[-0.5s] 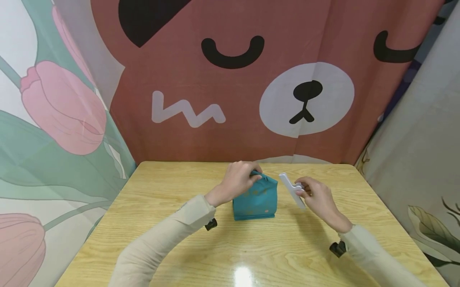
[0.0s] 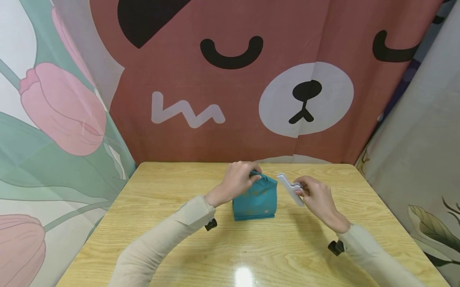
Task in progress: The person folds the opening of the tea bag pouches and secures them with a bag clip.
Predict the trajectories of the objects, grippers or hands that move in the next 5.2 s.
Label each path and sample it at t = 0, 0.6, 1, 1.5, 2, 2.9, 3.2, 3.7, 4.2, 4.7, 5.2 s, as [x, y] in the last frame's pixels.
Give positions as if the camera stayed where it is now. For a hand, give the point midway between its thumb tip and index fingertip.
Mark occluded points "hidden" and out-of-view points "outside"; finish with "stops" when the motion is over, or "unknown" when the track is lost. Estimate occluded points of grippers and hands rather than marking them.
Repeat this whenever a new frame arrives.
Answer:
white bag clip: [291, 189] [290, 188] [288, 187] [283, 184] [279, 181] [273, 177] stops
right hand: [297, 187] [296, 186] [295, 184] [291, 180] [286, 178] [279, 174] stops

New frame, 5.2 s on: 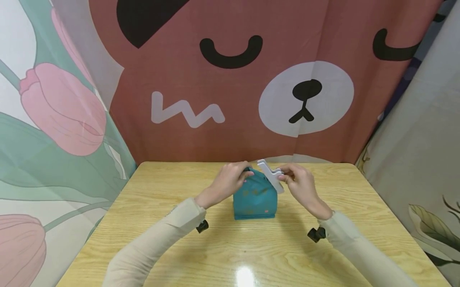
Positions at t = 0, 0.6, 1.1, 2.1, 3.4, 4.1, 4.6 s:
white bag clip: [272, 176] [268, 176] [267, 176] [264, 175] stops
left hand: [255, 173] [254, 173] [255, 169] [252, 166] [251, 165] [248, 168] [246, 170]
right hand: [280, 173] [276, 172] [276, 172] [274, 170] [273, 168] stops

